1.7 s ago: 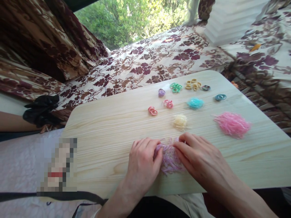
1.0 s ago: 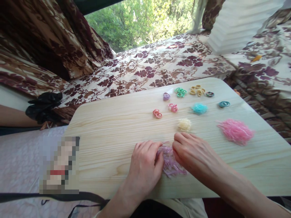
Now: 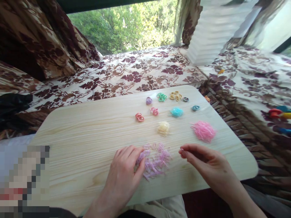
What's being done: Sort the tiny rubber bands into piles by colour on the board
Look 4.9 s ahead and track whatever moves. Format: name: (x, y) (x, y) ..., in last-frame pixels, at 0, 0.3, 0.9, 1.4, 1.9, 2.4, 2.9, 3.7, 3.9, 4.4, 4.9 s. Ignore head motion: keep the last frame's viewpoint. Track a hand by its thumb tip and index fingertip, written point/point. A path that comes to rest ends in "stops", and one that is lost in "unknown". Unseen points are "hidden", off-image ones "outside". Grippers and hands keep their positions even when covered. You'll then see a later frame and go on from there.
pile of purple rubber bands: (154, 160) (154, 160) (154, 160) (154, 159) (151, 159) (149, 159) (147, 158) (145, 159) (143, 157) (141, 154) (152, 157)
left hand: (142, 155)/(146, 152) (145, 156)/(149, 151) (142, 162)/(141, 149) (139, 154)/(142, 156) (140, 158)/(142, 154) (138, 157)/(140, 153) (140, 159)/(140, 153) (135, 157)/(137, 153) (134, 157)/(136, 153) (129, 155)/(134, 152) (132, 155)/(137, 151)
right hand: (185, 149)/(183, 148) (216, 132)/(210, 129) (189, 172)/(176, 165) (174, 166)/(162, 159) (168, 167)/(156, 164) (161, 165)/(153, 164) (163, 165)/(151, 164) (160, 166)/(151, 167) (152, 163)/(148, 165) (147, 162)/(148, 168) (168, 163)/(165, 165)

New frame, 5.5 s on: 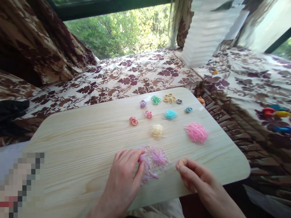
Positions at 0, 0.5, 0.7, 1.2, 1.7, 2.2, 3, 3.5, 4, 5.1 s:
pile of purple rubber bands: (153, 162) (155, 160) (160, 161) (153, 161) (149, 161) (148, 162) (147, 161) (145, 160) (146, 160) (148, 161)
left hand: (141, 159)/(147, 155) (147, 158)/(152, 154) (154, 155)/(157, 153) (143, 152)/(146, 152) (135, 157)/(139, 156) (134, 156)/(139, 156) (136, 156)/(140, 155) (133, 158)/(136, 159) (134, 158)/(139, 158) (136, 155)/(141, 154)
right hand: (178, 162)/(180, 177) (178, 162)/(178, 170) (176, 160)/(175, 168) (166, 171)/(159, 173) (163, 164)/(162, 171) (167, 165)/(163, 172) (162, 157)/(162, 164) (153, 159)/(155, 155) (155, 155)/(155, 155) (158, 158)/(157, 163)

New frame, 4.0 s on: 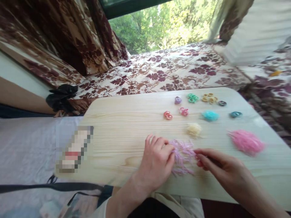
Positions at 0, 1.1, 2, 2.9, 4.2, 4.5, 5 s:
left hand: (173, 151)/(177, 152) (174, 148)/(180, 149) (175, 149)/(179, 150) (172, 158)/(174, 141) (170, 174)/(171, 146) (168, 159)/(167, 138) (173, 164)/(172, 144)
right hand: (199, 153)/(195, 153) (200, 157)/(195, 162) (208, 160)/(203, 162) (260, 153)/(251, 143) (195, 152)/(186, 150) (203, 165)/(199, 153) (204, 161)/(198, 155)

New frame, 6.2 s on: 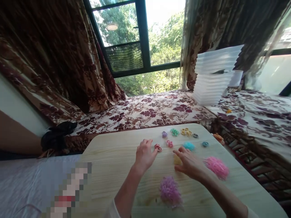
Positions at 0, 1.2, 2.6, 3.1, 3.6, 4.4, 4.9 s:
left hand: (155, 148)/(153, 141) (158, 153)/(158, 142) (136, 162)/(138, 152) (138, 165)/(140, 155) (137, 167)/(139, 157) (139, 168)/(141, 158) (139, 169)/(141, 159)
right hand: (178, 167)/(172, 153) (183, 164)/(177, 154) (160, 136)/(161, 133) (173, 129)/(174, 127) (172, 133)/(172, 131) (176, 137)/(178, 137) (181, 135)/(183, 135)

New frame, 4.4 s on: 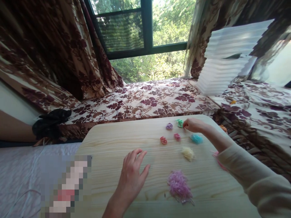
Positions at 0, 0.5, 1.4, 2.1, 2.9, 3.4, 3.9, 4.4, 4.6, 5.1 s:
pile of pink rubber bands: (220, 160) (220, 160) (220, 160) (220, 160) (227, 160) (222, 160) (232, 165) (231, 166) (234, 168) (229, 166)
left hand: (145, 163)/(147, 152) (145, 164)/(147, 153) (148, 167)/(150, 156) (159, 157)/(156, 147) (165, 160)/(167, 150) (180, 156)/(181, 147) (230, 173)/(221, 154) (229, 171)/(225, 162) (227, 170)/(224, 155) (191, 155)/(190, 140)
right hand: (182, 128)/(183, 128) (189, 127)/(190, 126) (192, 136)/(192, 133) (201, 141)/(202, 138) (223, 165)/(219, 147) (218, 163)/(212, 153) (243, 171)/(234, 164) (243, 171)/(231, 167) (245, 163)/(230, 154) (209, 138)/(209, 136)

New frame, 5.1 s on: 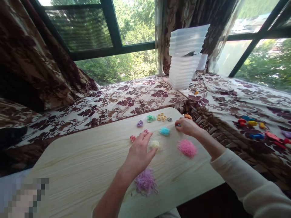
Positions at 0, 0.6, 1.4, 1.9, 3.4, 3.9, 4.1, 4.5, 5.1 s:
left hand: (154, 147)/(154, 133) (133, 151)/(134, 136) (126, 150)/(127, 137) (126, 150)/(126, 137) (124, 151)/(125, 139) (125, 150)/(127, 139) (125, 150)/(126, 139) (136, 133)/(135, 125) (154, 120)/(153, 116)
right hand: (174, 127)/(175, 125) (168, 120)/(169, 117) (161, 116)/(162, 114) (160, 117)/(161, 115) (158, 118)/(159, 116) (168, 116)/(169, 114) (167, 115)/(168, 113) (159, 115)/(160, 112) (167, 120)/(169, 119)

